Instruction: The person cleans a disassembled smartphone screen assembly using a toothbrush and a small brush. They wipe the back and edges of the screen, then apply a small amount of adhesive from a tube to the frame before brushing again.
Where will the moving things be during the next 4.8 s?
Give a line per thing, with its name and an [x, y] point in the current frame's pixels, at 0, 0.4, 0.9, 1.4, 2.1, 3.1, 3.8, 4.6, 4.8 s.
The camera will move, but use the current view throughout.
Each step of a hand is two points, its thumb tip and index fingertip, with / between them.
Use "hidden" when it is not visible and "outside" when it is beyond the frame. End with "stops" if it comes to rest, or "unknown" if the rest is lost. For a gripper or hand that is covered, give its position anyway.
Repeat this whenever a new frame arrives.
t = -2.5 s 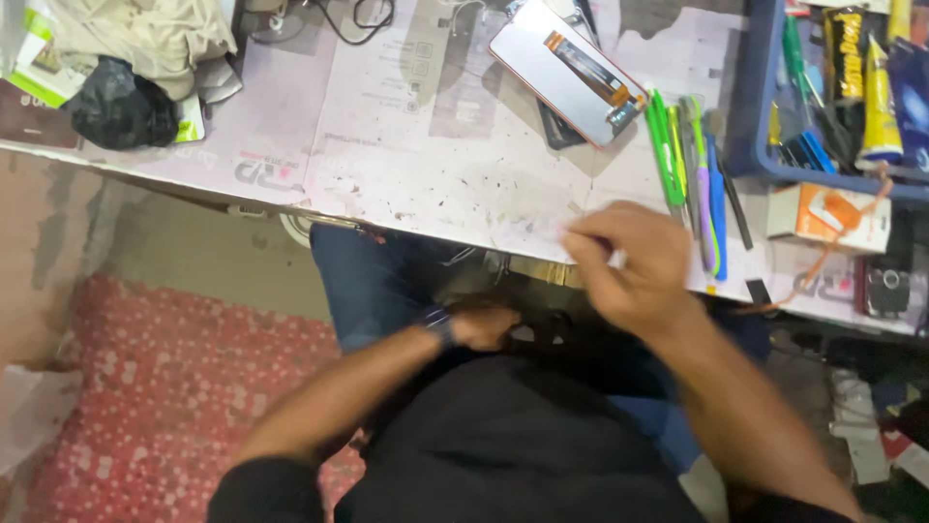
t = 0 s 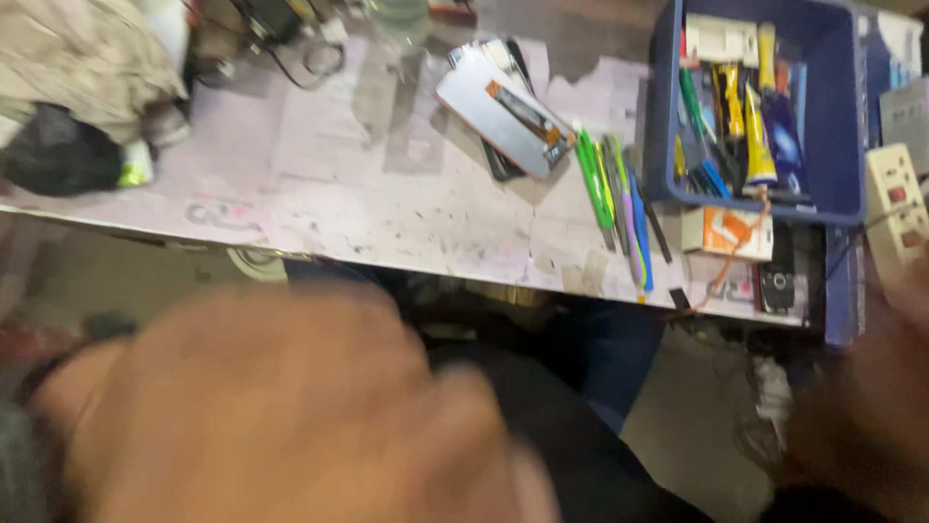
phone screen panel with orange flex cable: [504, 112] [504, 112] [506, 116] [494, 122] [300, 146] [242, 119] [222, 128] stops
opened phone body with battery: [493, 65] [493, 65] [493, 65] [493, 65] [493, 65] [491, 90] [494, 91] [395, 158] [397, 152]
left hand: outside/[454, 472] [440, 199]/[427, 171] [393, 178]/[377, 159] [398, 167]/[386, 138] [248, 168]/[206, 139] [312, 171]/[265, 130] [406, 175]/[386, 133] [319, 193]/[273, 131] [398, 207]/[382, 167]
right hand: [783, 264]/[844, 255] [543, 179]/[570, 118] [526, 181]/[543, 124] [520, 192]/[536, 120] [331, 208]/[335, 149] [490, 141]/[527, 105] [509, 148]/[548, 108] [437, 221]/[471, 176] [429, 224]/[469, 177]

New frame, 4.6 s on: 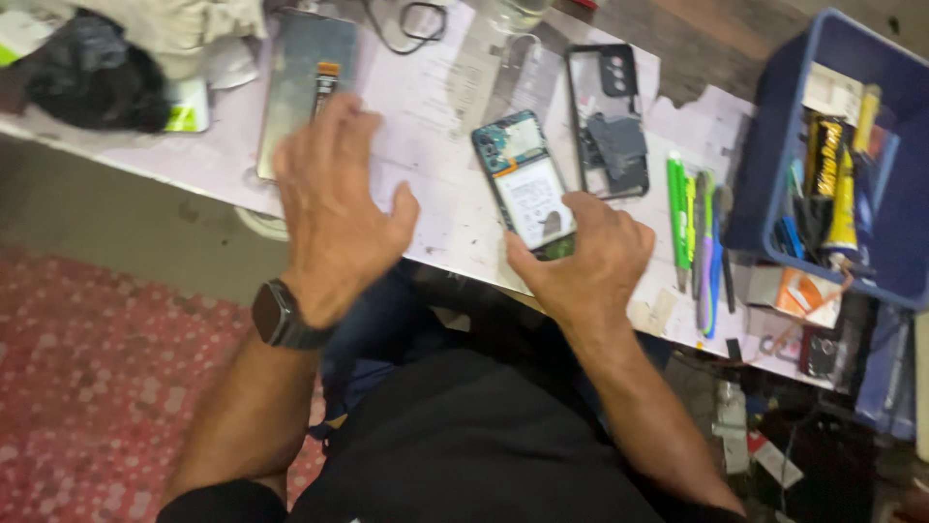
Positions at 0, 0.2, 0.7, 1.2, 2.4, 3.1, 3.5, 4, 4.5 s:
opened phone body with battery: [525, 185] [536, 183] [541, 184] [541, 184] [541, 184] [580, 195] [627, 184] stops
black-rimmed clear phone case holding dark parts: [607, 121] [607, 121] [607, 121] [615, 128] [434, 112] [431, 102] [415, 103] [413, 107] [408, 113]
left hand: [403, 189]/[371, 116] [480, 217]/[473, 171] [501, 227]/[498, 177] [514, 238]/[499, 176] [416, 173]/[395, 130] [481, 170]/[440, 116] [442, 179]/[410, 128] [431, 186]/[397, 115] [405, 193]/[364, 129]
right hand: [513, 236]/[565, 199] [504, 237]/[562, 200] [586, 176]/[649, 150] [587, 181]/[651, 134] [455, 191]/[516, 150] [546, 232]/[606, 192] [590, 217]/[656, 184] [585, 224]/[650, 193] [591, 220]/[653, 190]

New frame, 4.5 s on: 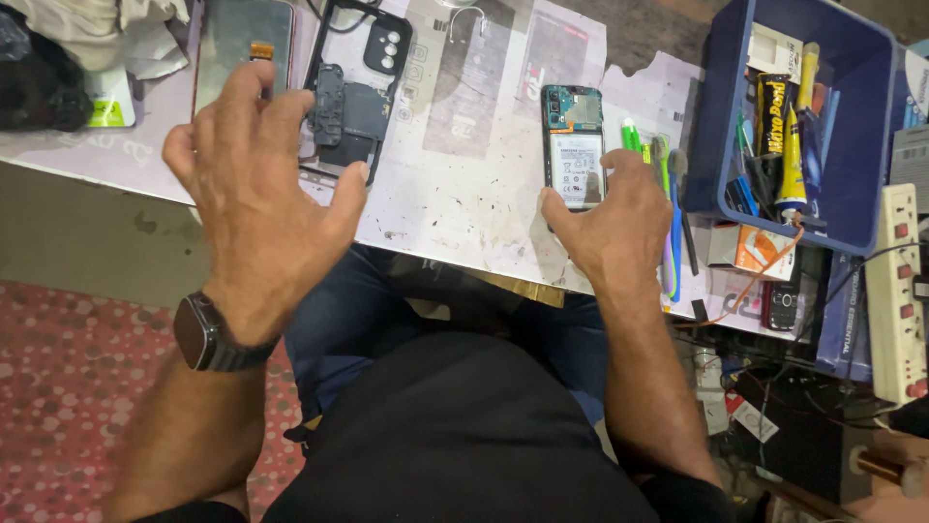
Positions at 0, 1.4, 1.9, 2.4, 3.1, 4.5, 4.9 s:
opened phone body with battery: [575, 151] [574, 159] [589, 152] [574, 161] [578, 170] [547, 162] [540, 165]
left hand: [353, 175]/[301, 110] [365, 190]/[336, 148] [544, 206]/[536, 161] [561, 178]/[561, 160] [563, 191]/[569, 165] [535, 167]/[556, 147] [522, 158]/[521, 156]
right hand: [549, 193]/[607, 159] [546, 227]/[602, 189] [579, 213]/[628, 172] [566, 239]/[639, 184] [605, 217]/[596, 202] [598, 188]/[614, 168] [607, 210]/[622, 190]

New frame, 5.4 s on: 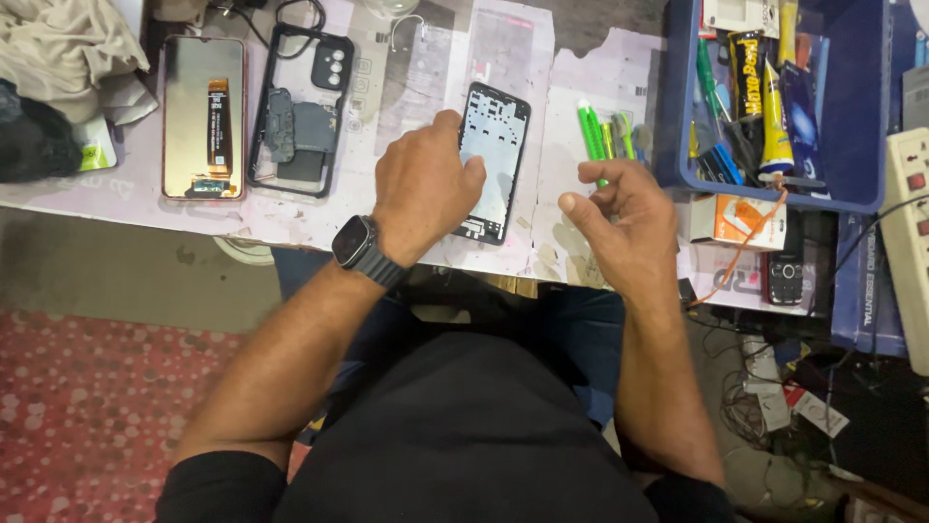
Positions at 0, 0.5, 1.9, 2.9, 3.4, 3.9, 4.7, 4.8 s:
left hand: [475, 161]/[452, 136] [451, 174]/[431, 152] [186, 143]/[128, 122] [422, 181]/[418, 177] [423, 179]/[420, 178] [421, 173]/[420, 174] [441, 183]/[429, 187] [440, 178]/[427, 182]
right hand: [564, 199]/[581, 173] [524, 181]/[534, 163] [455, 180]/[463, 163] [487, 249]/[500, 244] [710, 468]/[674, 406] outside [663, 279]/[670, 266] [590, 262]/[594, 246]

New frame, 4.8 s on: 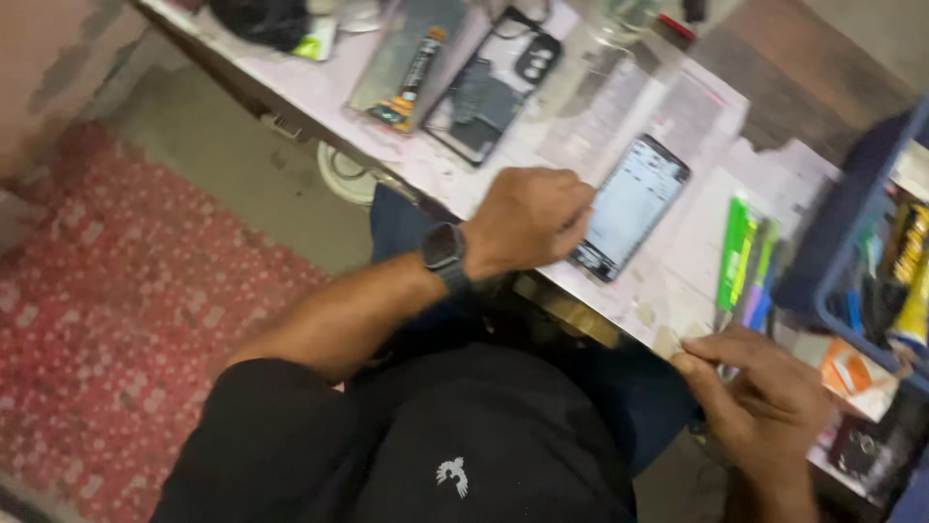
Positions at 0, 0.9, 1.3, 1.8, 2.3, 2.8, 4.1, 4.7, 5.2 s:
phone screen panel with orange flex cable: [406, 61] [406, 61] [406, 61] [406, 61] [406, 61] [406, 61] [406, 61] [426, 53] [424, 57]
left hand: [584, 213]/[572, 211] [589, 211]/[571, 206] [587, 209]/[570, 209] [577, 214]/[577, 209] [566, 209]/[566, 207] [578, 208]/[580, 205] [400, 78]/[395, 49] [413, 81]/[401, 53] [419, 81]/[411, 64]
right hand: [685, 351]/[699, 340] [684, 262]/[698, 266] [683, 255]/[694, 264] [661, 270]/[670, 268] [632, 270]/[657, 270] outside [635, 263]/[655, 258] stops

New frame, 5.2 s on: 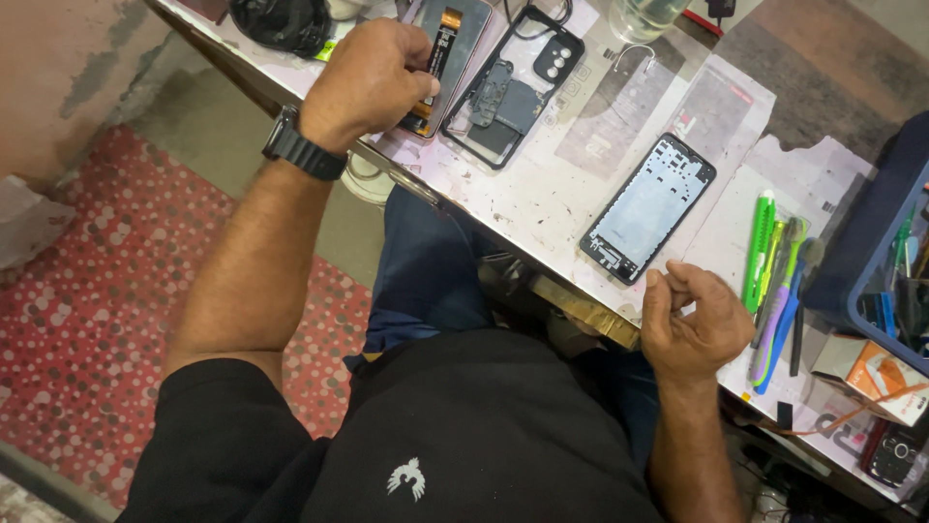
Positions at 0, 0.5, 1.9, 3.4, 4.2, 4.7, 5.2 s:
phone screen panel with orange flex cable: [438, 61] [447, 54] [435, 51] [540, 85] [606, 110] [625, 129] [643, 147]
pink phone back cover: hidden hidden hidden [534, 69] [599, 98] [629, 129] [620, 112]
left hand: [434, 85]/[426, 68] [442, 69]/[430, 61] [442, 28]/[423, 13] [527, 97]/[552, 83] [593, 130]/[593, 109] [612, 195]/[602, 87] [611, 176]/[597, 80]
right hand: [656, 268]/[676, 265] [552, 253]/[563, 247] [451, 129]/[441, 126] [542, 112]/[562, 80] [651, 93]/[594, 74] [708, 139]/[638, 87] [694, 132]/[634, 85]

